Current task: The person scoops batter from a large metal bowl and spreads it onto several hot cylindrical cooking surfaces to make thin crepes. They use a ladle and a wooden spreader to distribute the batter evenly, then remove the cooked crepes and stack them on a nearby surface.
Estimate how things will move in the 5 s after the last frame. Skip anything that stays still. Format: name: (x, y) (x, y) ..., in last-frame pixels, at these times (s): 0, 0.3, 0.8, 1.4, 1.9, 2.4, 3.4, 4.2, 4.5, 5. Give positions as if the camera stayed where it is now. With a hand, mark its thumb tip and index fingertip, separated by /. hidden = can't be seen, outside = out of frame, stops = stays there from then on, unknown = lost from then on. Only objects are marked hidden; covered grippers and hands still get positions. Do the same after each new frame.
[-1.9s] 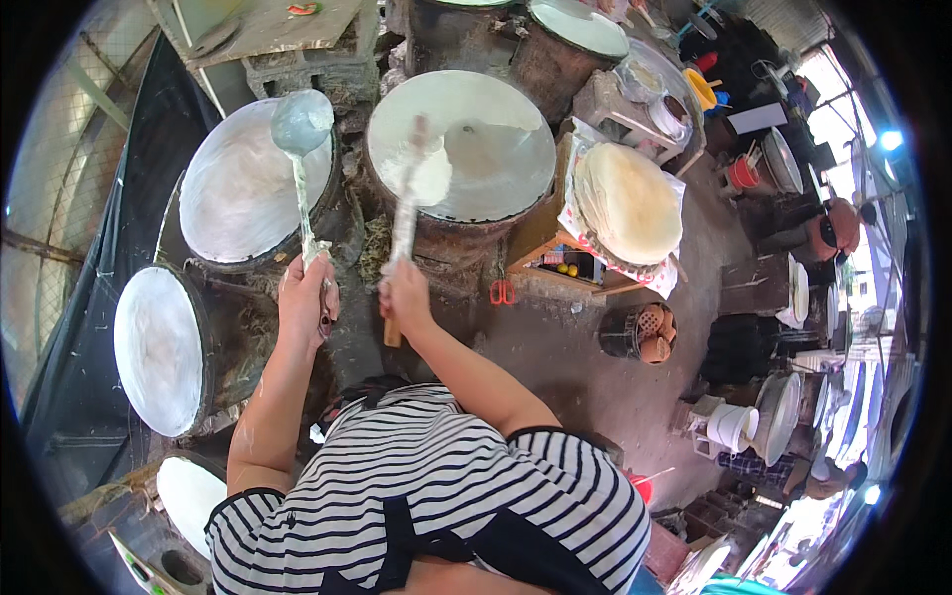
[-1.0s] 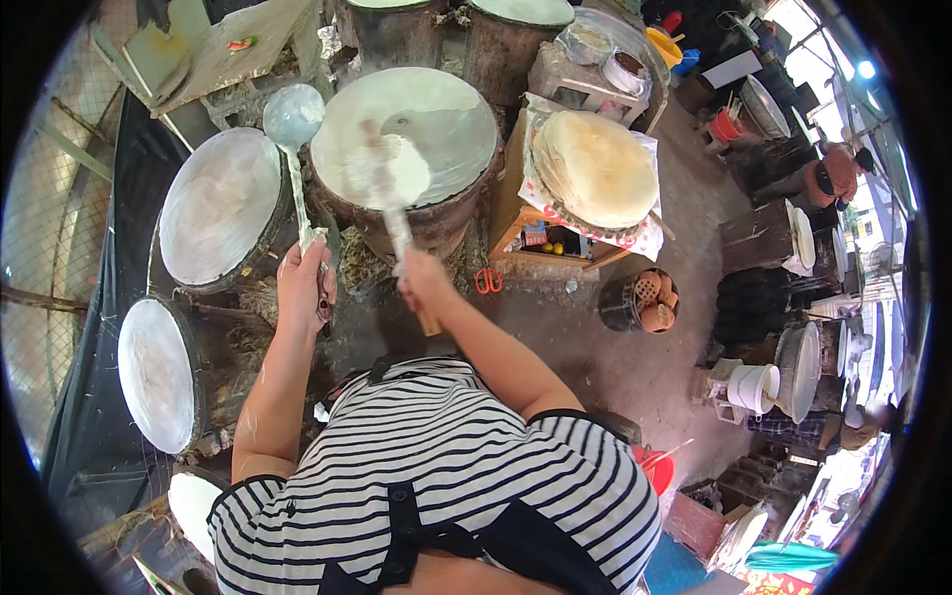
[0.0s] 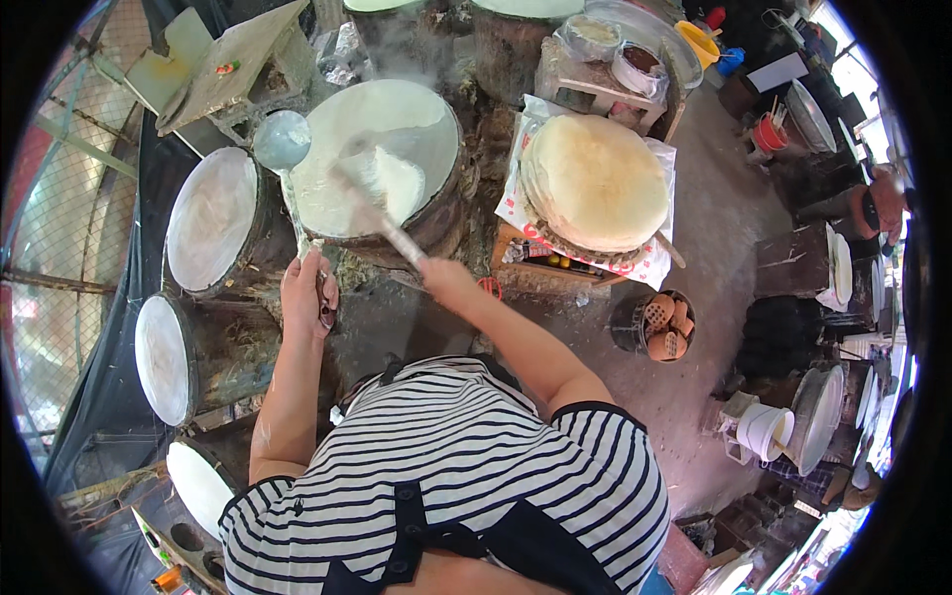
metal ladle: (293, 208) (304, 203) (297, 203) (299, 199) (307, 199) (304, 203) (301, 206) (217, 168) (187, 313) outside
long flat wooden spreader: (394, 234) (406, 221) (436, 169) (451, 116) (452, 157) (419, 188) (338, 225) (378, 185) (356, 196) (301, 510)
left hand: (313, 249)/(319, 262) (322, 245)/(329, 260) (316, 240)/(322, 256) (314, 241)/(318, 255) (324, 239)/(327, 251) (321, 242)/(322, 253) (305, 233)/(309, 237) (198, 226)/(223, 199) (198, 364)/(210, 373) outside
right hand: (424, 268)/(429, 269) (439, 256)/(439, 250) (472, 217)/(473, 213) (464, 178)/(467, 168) (462, 206)/(468, 183) (434, 216)/(437, 194) (336, 267)/(347, 246) (432, 211)/(425, 194) (411, 208)/(402, 197) (371, 475)/(355, 469)

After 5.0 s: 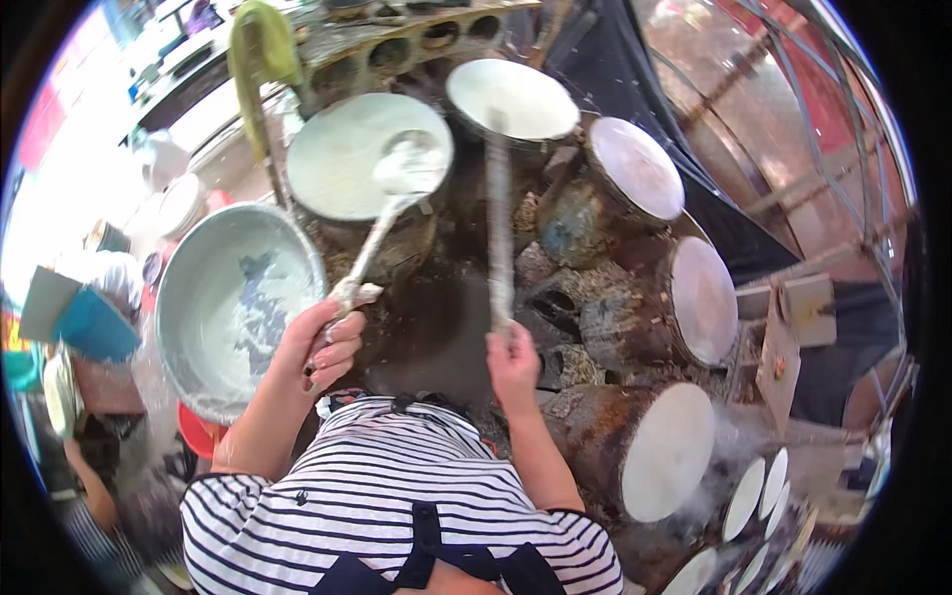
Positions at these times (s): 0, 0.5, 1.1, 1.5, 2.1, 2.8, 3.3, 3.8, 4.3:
metal ladle: (370, 245) (218, 374) (234, 360) (232, 343) (182, 338) (222, 354) (218, 336) (172, 339) (185, 380)
long flat wooden spreader: (500, 238) (292, 305) (250, 305) (251, 330) (219, 313) (254, 310) (248, 322) (221, 293) (286, 315)
left hand: (335, 303)/(366, 300) (228, 391)/(235, 393) (251, 372)/(252, 376) (247, 347)/(252, 353) (199, 362)/(206, 365) (238, 358)/(244, 364) (228, 345)/(233, 350) (186, 359)/(193, 360) (192, 411)/(199, 422)
right hand: (493, 342)/(502, 328) (338, 317)/(338, 312) (283, 304)/(284, 303) (281, 334)/(282, 327) (268, 310)/(259, 302) (287, 314)/(286, 306) (282, 325)/(280, 318) (278, 282)/(256, 277) (319, 318)/(316, 321)

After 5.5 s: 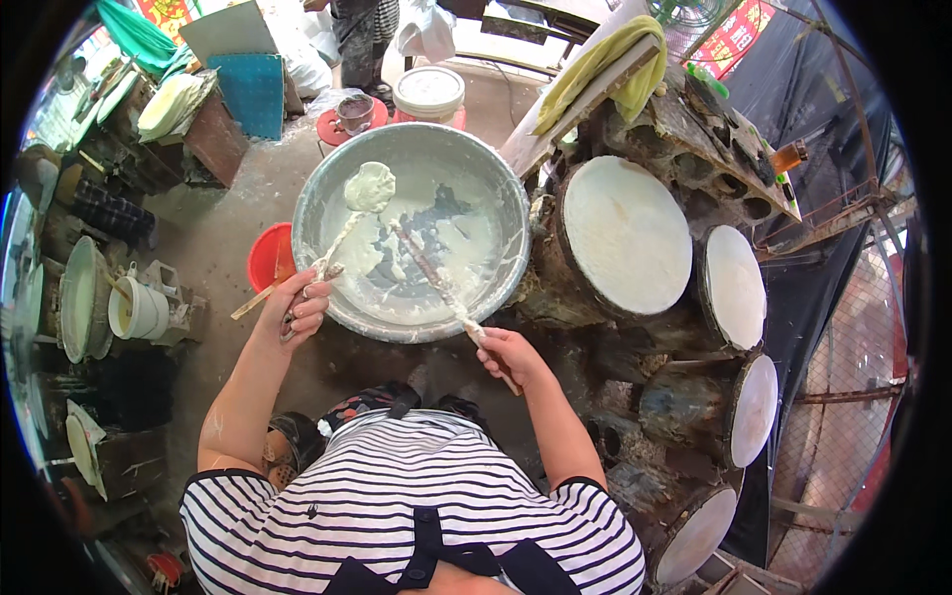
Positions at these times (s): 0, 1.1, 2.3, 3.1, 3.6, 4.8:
metal ladle: (341, 238) (366, 237) (728, 550) (693, 556) (706, 552) (739, 522)
long flat wooden spreader: (449, 299) (480, 241) (639, 577) (657, 554) (662, 557) (678, 557)
left hand: (311, 271)/(307, 293) (330, 270)/(340, 280) (729, 536)/(724, 538) (691, 534)/(698, 539) (702, 531)/(708, 535) (726, 513)/(723, 513)
right hand: (484, 337)/(474, 335) (510, 302)/(499, 293) (625, 560)/(625, 556) (651, 531)/(649, 538) (657, 533)/(656, 541) (668, 544)/(666, 548)

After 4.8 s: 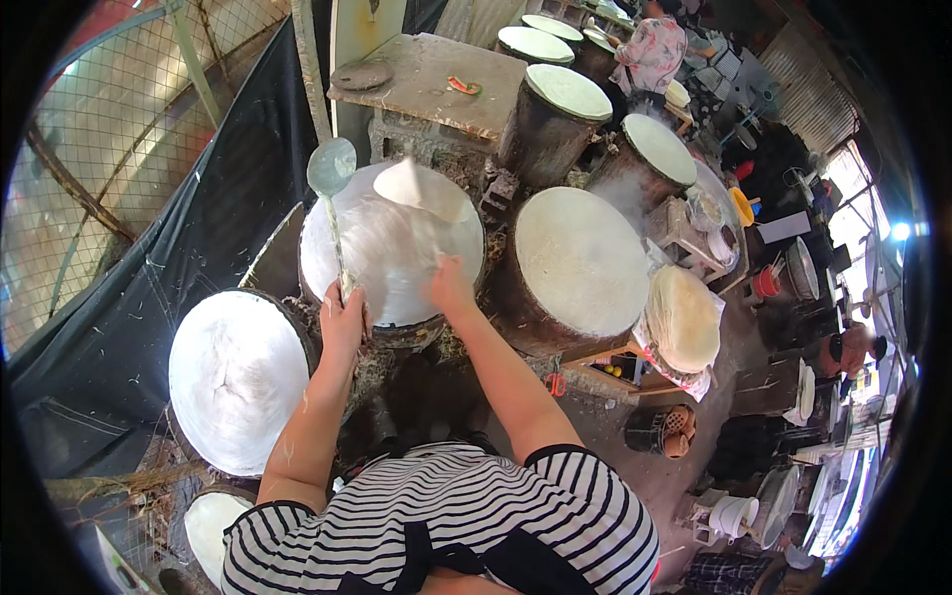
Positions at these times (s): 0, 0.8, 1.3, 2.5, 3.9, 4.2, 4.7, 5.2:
metal ladle: (336, 238) (309, 261) (301, 269) (280, 292) (246, 349) (241, 346) (264, 332) (294, 323)
long flat wooden spreader: (430, 234) (419, 238) (402, 220) (391, 219) (323, 313) (346, 333) (362, 338) (369, 341)
left hand: (359, 291)/(357, 285) (339, 306)/(336, 306) (340, 314)/(337, 314) (325, 331)/(322, 334) (289, 387)/(287, 392) (279, 389)/(277, 394) (295, 375)/(293, 372) (326, 368)/(324, 372)
right hand: (439, 275)/(440, 265) (427, 272)/(428, 259) (426, 264)/(425, 255) (450, 248)/(440, 239) (332, 340)/(329, 352) (347, 366)/(337, 379) (368, 363)/(359, 382) (386, 368)/(380, 385)

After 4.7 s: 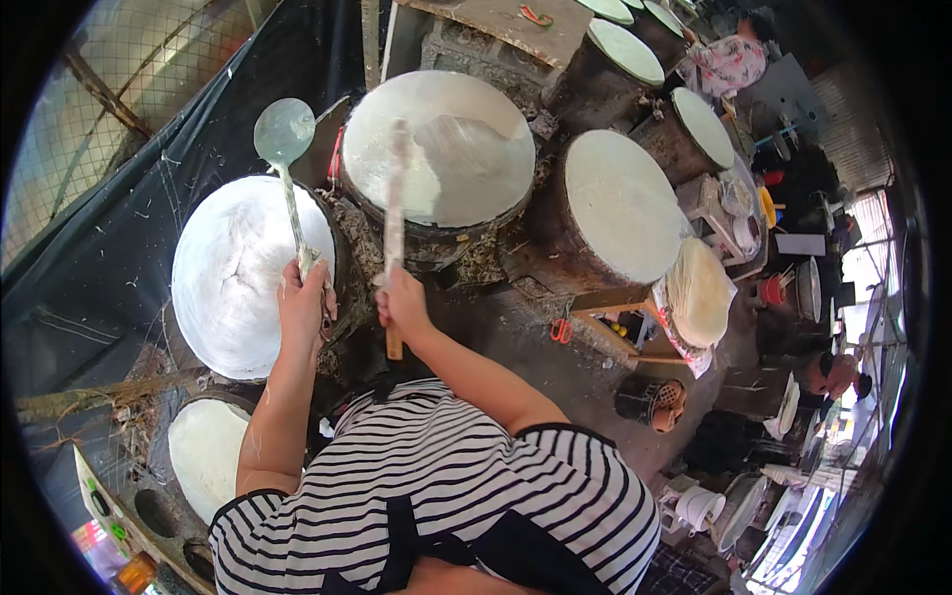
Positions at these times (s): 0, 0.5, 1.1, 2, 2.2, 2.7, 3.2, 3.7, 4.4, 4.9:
metal ladle: (293, 211) (332, 202) (385, 202) (395, 189) (381, 182) (344, 198) (391, 169) (394, 175) (380, 191) (386, 159)
long flat wooden spreader: (394, 235) (401, 239) (432, 236) (496, 186) (492, 203) (512, 136) (508, 169) (517, 194) (474, 152) (462, 231)
left hand: (322, 261)/(318, 259) (359, 255)/(355, 260) (409, 254)/(404, 260) (419, 242)/(417, 251) (406, 238)/(403, 246) (370, 246)/(368, 253) (408, 226)/(404, 234) (411, 231)/(409, 236) (400, 239)/(399, 251) (387, 207)/(375, 196)
right hand: (396, 262)/(383, 282) (414, 269)/(405, 288) (447, 271)/(444, 275) (511, 227)/(510, 233) (513, 229)/(515, 235) (522, 191)/(528, 170) (513, 219)/(522, 195) (511, 256)/(523, 229) (497, 213)/(491, 185) (460, 268)/(465, 248)

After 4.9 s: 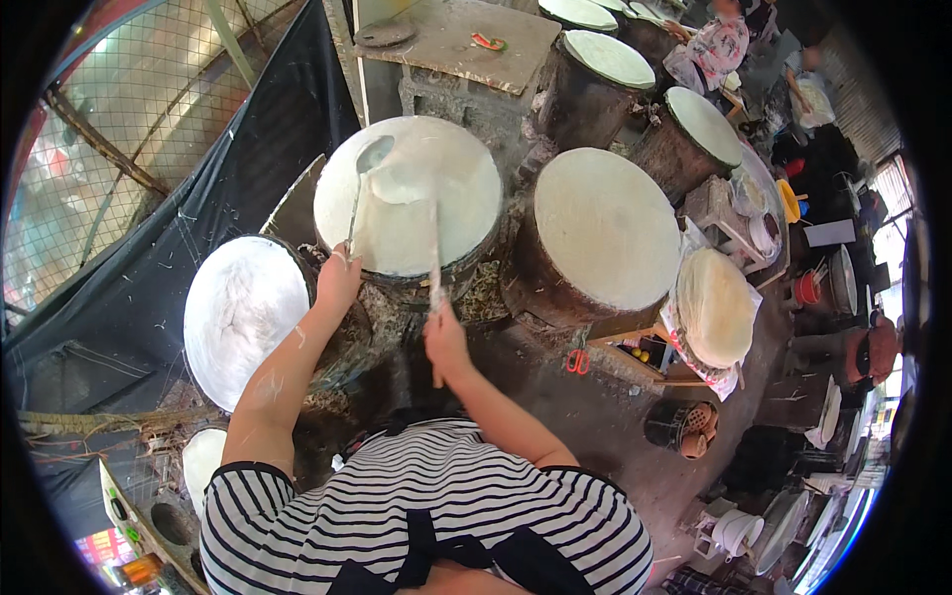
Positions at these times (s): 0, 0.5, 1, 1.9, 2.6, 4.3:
metal ladle: (354, 213) (344, 216) (247, 256) outside outside hidden
long flat wooden spreader: (434, 275) (386, 169) (474, 192) outside outside hidden
thin round crepe: (204, 467) (204, 467) (204, 467) (204, 467) (243, 527) (734, 313)
left hand: (358, 259)/(348, 249) (321, 232)/(343, 229) (221, 379)/(235, 322) outside outside (518, 479)/(517, 474)
right hand: (433, 312)/(440, 292) (408, 273)/(406, 259) (507, 229)/(501, 212) outside (280, 487)/(272, 490) (743, 335)/(739, 330)

